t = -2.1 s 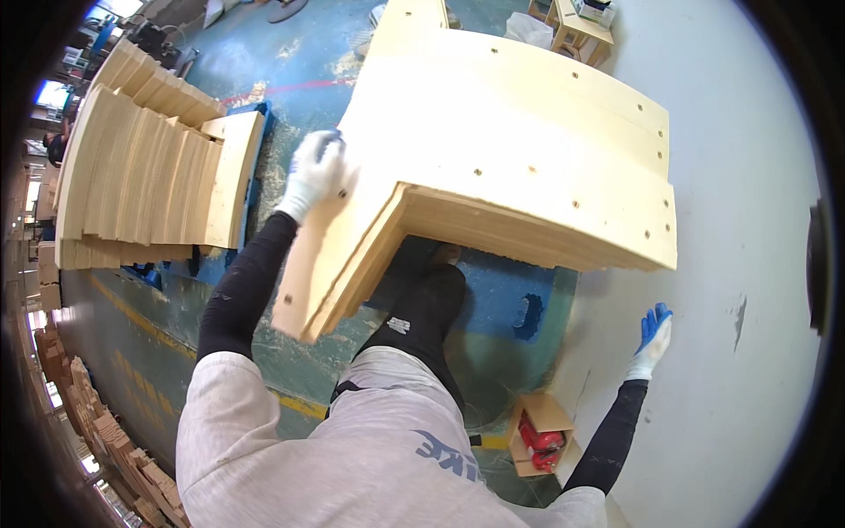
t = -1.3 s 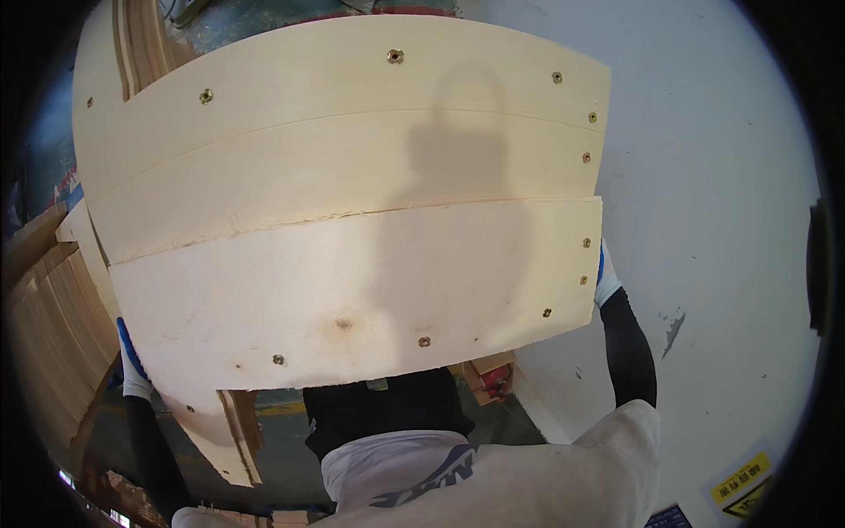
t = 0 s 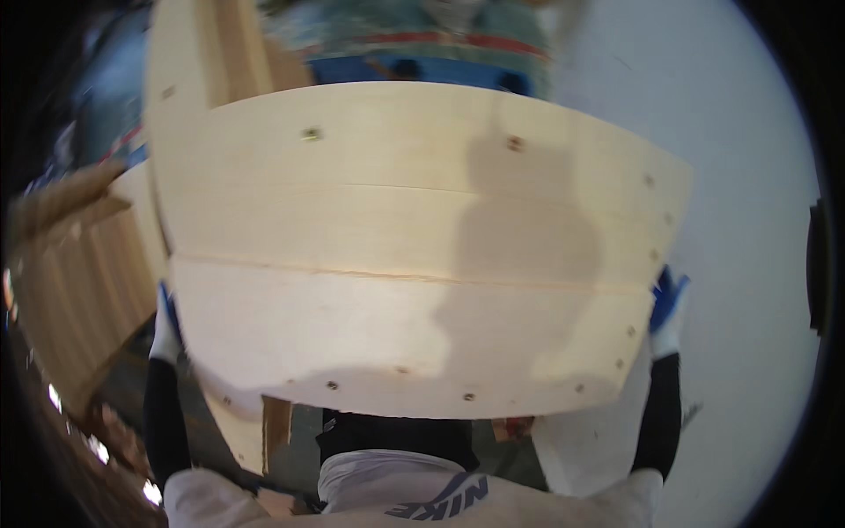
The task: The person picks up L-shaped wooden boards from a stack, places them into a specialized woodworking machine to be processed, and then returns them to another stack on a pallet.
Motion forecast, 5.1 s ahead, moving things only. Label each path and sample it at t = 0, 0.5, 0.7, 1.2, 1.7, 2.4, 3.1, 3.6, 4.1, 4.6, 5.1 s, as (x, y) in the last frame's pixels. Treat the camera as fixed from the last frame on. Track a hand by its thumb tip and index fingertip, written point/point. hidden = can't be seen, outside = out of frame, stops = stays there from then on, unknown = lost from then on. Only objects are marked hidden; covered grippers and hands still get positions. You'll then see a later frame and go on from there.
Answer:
left hand: (157, 269)/(187, 262) (160, 208)/(193, 196) (162, 213)/(189, 198) (179, 307)/(175, 286) (193, 319)/(181, 300) (262, 386)/(232, 357) (137, 192)/(153, 179) (153, 185)/(183, 178) (160, 192)/(188, 185) (152, 208)/(182, 196) (229, 422)/(217, 410)
right hand: (678, 273)/(651, 264) (683, 210)/(674, 193) (683, 210)/(671, 195) (656, 322)/(650, 306) (619, 315)/(620, 300) (605, 351)/(623, 327) (686, 250)/(663, 233) unknown

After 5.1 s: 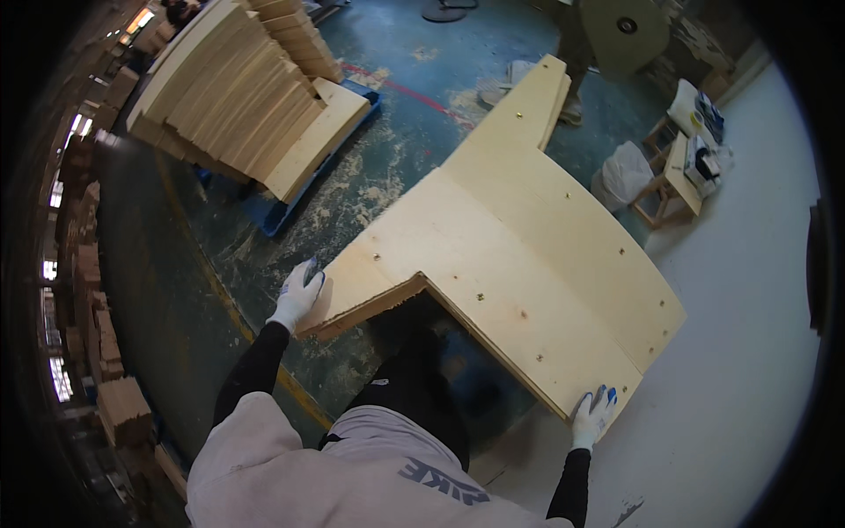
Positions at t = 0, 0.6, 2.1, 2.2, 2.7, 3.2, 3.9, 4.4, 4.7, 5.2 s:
L-shaped plywood board: (318, 137) (318, 137) (318, 137) (318, 137) (318, 137) (318, 137) (348, 139) (382, 90) (412, 63) (451, 60)
left hand: (322, 275)/(313, 261) (266, 347)/(262, 333) (250, 206)/(252, 211) (258, 174)/(260, 178) (315, 105)/(317, 111) (342, 91)/(340, 98) (354, 117)/(341, 117) (395, 75)/(393, 78) (391, 56)/(391, 59) (401, 38)/(404, 44)
right hand: (591, 398)/(607, 390) (436, 367)/(444, 356) (333, 185)/(339, 189) (348, 185)/(351, 188) (376, 83)/(381, 92) (398, 81)/(398, 86) (375, 111)/(382, 119) (420, 69)/(421, 76) (448, 57)/(453, 66) (461, 62)/(460, 70)

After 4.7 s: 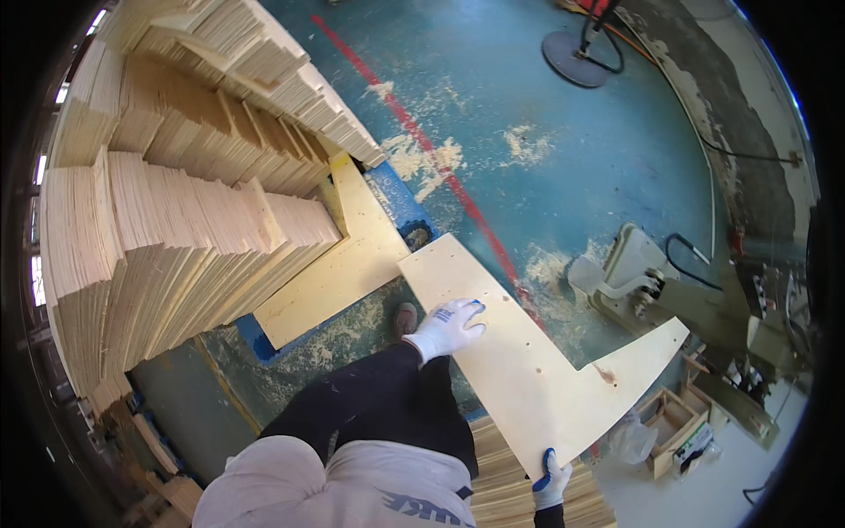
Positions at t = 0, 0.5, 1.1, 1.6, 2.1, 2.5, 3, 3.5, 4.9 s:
L-shaped plywood board: (508, 359) (562, 362) (568, 329) (525, 349) (561, 260) (576, 259) (578, 273) (589, 265) (676, 315)
left hand: (481, 328)/(480, 309) (520, 361)/(517, 341) (575, 349)/(586, 327) (626, 339)/(619, 342) (657, 152)/(658, 145) (707, 144)/(718, 146) (726, 175)/(743, 185) (726, 171)/(736, 183) (763, 238)/(765, 244)
right hand: (553, 451)/(553, 442) (574, 390)/(566, 383) (524, 318)/(531, 326) (496, 444)/(498, 418) (557, 371)/(556, 371) (548, 391)/(556, 376) (529, 403)/(538, 387) (545, 398)/(551, 381) (647, 422)/(648, 411)

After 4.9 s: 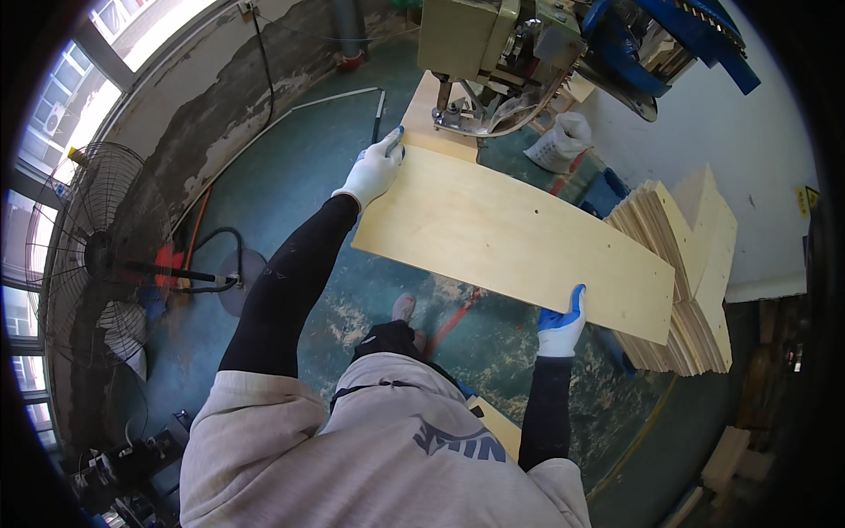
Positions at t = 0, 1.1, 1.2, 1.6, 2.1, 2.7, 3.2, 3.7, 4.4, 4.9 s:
L-shaped plywood board: (491, 235) (485, 235) (482, 238) (460, 245) (387, 186) (393, 171) (400, 181) (408, 179) (420, 171) (421, 179)
left hand: (399, 150)/(400, 134) (394, 158)/(398, 136) (390, 167)/(396, 144) (375, 166)/(378, 142) (295, 129)/(297, 111) (383, 121)/(391, 98) (436, 139)/(443, 112) (433, 128)/(438, 115) unknown
right hand: (585, 288)/(575, 274) (580, 301)/(570, 285) (569, 309)/(560, 292) (567, 321)/(559, 302) (500, 249)/(496, 235) (495, 238)/(489, 223) (487, 233)/(488, 222) (486, 228)/(495, 225) (488, 224)/(494, 219) (495, 218)/(504, 216)

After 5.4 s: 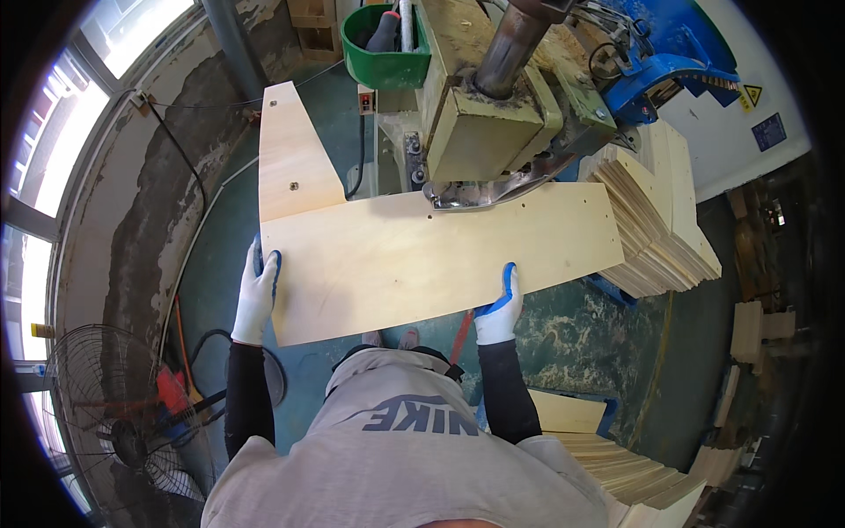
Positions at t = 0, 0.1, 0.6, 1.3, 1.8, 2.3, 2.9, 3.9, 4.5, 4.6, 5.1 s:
L-shaped plywood board: (399, 261) (398, 258) (399, 243) (415, 253) (416, 254) (403, 258) (392, 273) (396, 244) stops
left hand: (274, 249)/(266, 232) (277, 242)/(269, 224) (286, 224)/(271, 206) (352, 54)/(344, 34) (379, 24)/(376, 4) (361, 35)/(356, 13) (279, 287)/(256, 257) (292, 219)/(275, 187) (295, 221)/(278, 193) (297, 222)/(280, 194) (295, 244)/(278, 214)

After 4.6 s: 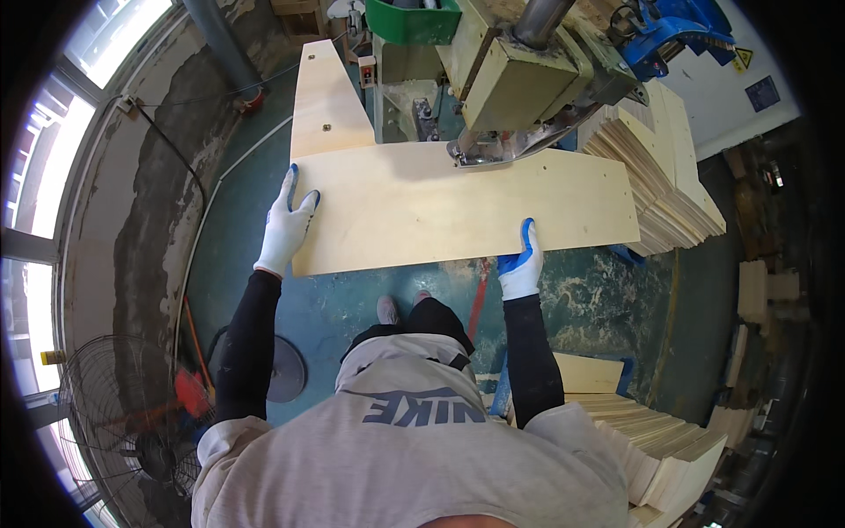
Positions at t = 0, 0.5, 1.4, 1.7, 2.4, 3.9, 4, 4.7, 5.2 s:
L-shaped plywood board: (422, 207) (420, 206) (363, 247) (352, 231) (351, 214) (281, 216) (280, 216) (283, 206) (260, 218)
left hand: (314, 195)/(292, 170) (315, 218)/(293, 190) (227, 288)/(209, 267) (219, 269)/(201, 250) (219, 235)/(199, 215) (162, 248)/(149, 235) (162, 247)/(150, 235) (160, 233)/(150, 221) (149, 258)/(139, 247)
right hand: (532, 222)/(522, 211) (528, 230)/(517, 218) (535, 246)/(519, 234) (523, 227)/(511, 216) (515, 228)/(505, 219) (505, 235)/(511, 229) (506, 235)/(511, 229) (505, 234)/(512, 232) (494, 224)/(498, 217)

